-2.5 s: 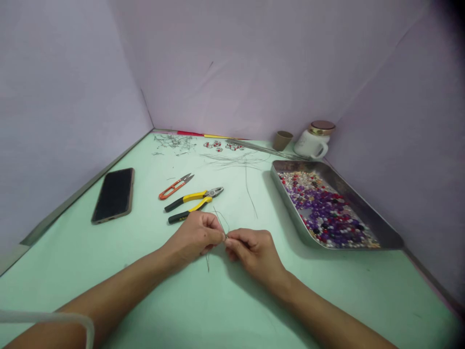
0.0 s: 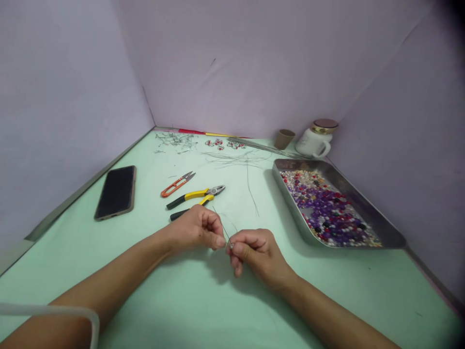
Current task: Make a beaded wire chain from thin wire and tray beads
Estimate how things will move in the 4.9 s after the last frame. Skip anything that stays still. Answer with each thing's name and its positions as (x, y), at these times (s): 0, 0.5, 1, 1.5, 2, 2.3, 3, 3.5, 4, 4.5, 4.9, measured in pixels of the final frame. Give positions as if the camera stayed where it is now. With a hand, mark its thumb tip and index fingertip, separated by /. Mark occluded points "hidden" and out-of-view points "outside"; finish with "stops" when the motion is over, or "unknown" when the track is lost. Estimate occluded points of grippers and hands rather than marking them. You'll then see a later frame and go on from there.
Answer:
thin wire piece with beads: (230, 243) (223, 276) (228, 239) (222, 241) (224, 247) (226, 240) (229, 234) (232, 231) (231, 230) (228, 227) (231, 233)
left hand: (225, 247)/(220, 244) (229, 258)/(224, 257) (219, 221)/(231, 205) (214, 210)/(221, 209) (221, 218)/(223, 216) (214, 211)/(210, 217) (213, 226)/(229, 204) (227, 223)/(226, 191) (226, 228)/(232, 232) (228, 227)/(229, 237) (228, 231)/(226, 242)
right hand: (229, 244)/(227, 256) (223, 279)/(221, 290) (226, 243)/(228, 256) (224, 244)/(229, 261) (225, 252)/(231, 269) (228, 245)/(230, 257) (230, 237)/(232, 251) (233, 232)/(231, 247) (235, 234)/(231, 248) (229, 232)/(223, 236) (232, 224)/(234, 236)

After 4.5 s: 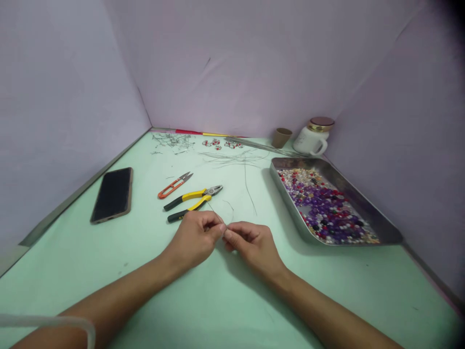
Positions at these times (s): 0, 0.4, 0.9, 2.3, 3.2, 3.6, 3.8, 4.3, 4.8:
thin wire piece with beads: (225, 228) (228, 233) (230, 239) (227, 229) (232, 224) (239, 215) (239, 216) (245, 211) (232, 228)
left hand: (226, 227)/(227, 237) (225, 232)/(224, 243) (227, 237)/(223, 249) (229, 226)/(225, 231) (228, 218)/(228, 227) (233, 218)/(239, 225) (237, 230)/(241, 232) (214, 238)/(222, 240) (227, 224)/(228, 223)
right hand: (226, 233)/(221, 236) (229, 225)/(232, 237) (233, 227)/(237, 237) (230, 229)/(230, 236) (235, 226)/(236, 225) (240, 218)/(239, 217) (244, 215)/(241, 216) (248, 210)/(245, 211) (233, 230)/(235, 235)

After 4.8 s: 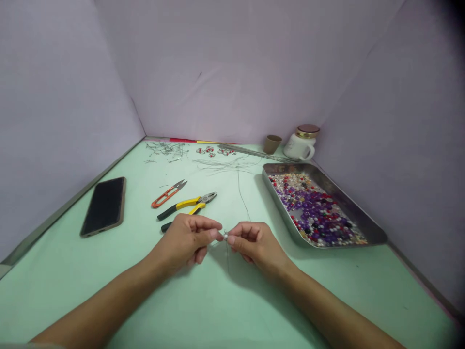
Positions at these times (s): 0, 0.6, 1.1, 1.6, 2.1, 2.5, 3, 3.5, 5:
thin wire piece with beads: (225, 236) (222, 241) (218, 243) (223, 243) (230, 230) (224, 232) (221, 234) stops
left hand: (220, 232)/(222, 230) (223, 240)/(220, 244) (220, 238)/(216, 241) (224, 246)/(221, 248) (221, 241)/(220, 245) (217, 237)/(218, 233) (221, 239)/(216, 241) (218, 238)/(216, 242) (219, 231)/(215, 235)
right hand: (225, 238)/(229, 243) (222, 240)/(229, 250) (234, 218)/(228, 234) (226, 236)/(228, 245) (229, 224)/(236, 232) (223, 231)/(225, 235) (222, 238)/(222, 238) (224, 240)/(224, 242) (224, 232)/(226, 237)

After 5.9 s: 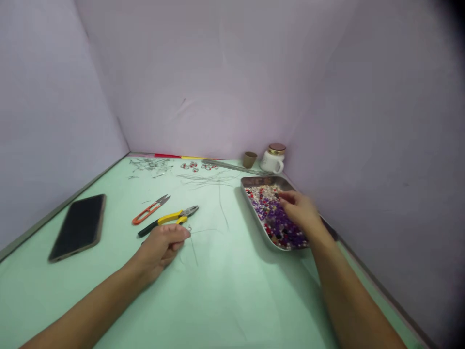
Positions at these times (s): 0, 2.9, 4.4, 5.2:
left hand: (190, 233)/(182, 239) (198, 234)/(189, 238) (194, 234)/(187, 230) (194, 235)/(188, 235)
right hand: (282, 201)/(279, 196) (282, 204)/(278, 200) (279, 229)/(272, 233) (271, 226)/(269, 229)

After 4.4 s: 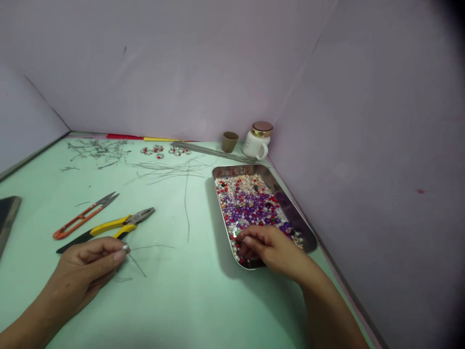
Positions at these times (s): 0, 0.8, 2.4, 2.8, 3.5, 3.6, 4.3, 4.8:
thin wire piece with beads: (126, 249) (131, 253) (132, 249) (144, 238) (165, 223) (167, 225) (166, 225) (102, 226)
small bead: hidden hidden hidden hidden hidden hidden (232, 180) (127, 254)
left hand: (129, 257)/(124, 249) (131, 256)/(127, 255) (135, 251)/(132, 253) (145, 238)/(139, 247) (166, 225)/(164, 230) (168, 226)/(166, 231) (165, 225)/(161, 235) (98, 227)/(92, 234)
right hand: (245, 240)/(238, 244) (239, 232)/(237, 235) (260, 227)/(232, 205) (256, 229)/(234, 205) (248, 204)/(238, 202) (245, 195)/(238, 193) (231, 183)/(232, 185) (126, 254)/(136, 244)

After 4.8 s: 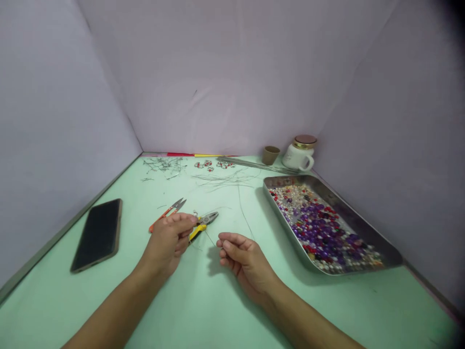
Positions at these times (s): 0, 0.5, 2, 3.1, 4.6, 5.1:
thin wire piece with beads: (198, 219) (195, 222) (203, 226) (210, 318) (227, 238) (211, 258)
small bead: (219, 243) (217, 250) (215, 252) hidden hidden hidden
left hand: (197, 219)/(192, 225) (196, 221)/(193, 226) (202, 227)/(199, 234) (205, 306)/(208, 312) (200, 228)/(202, 234) (200, 236)/(200, 249)
right hand: (223, 242)/(221, 237) (218, 250)/(216, 242) (217, 251)/(215, 246) (211, 310)/(213, 316) (229, 239)/(226, 239) (213, 262)/(208, 254)

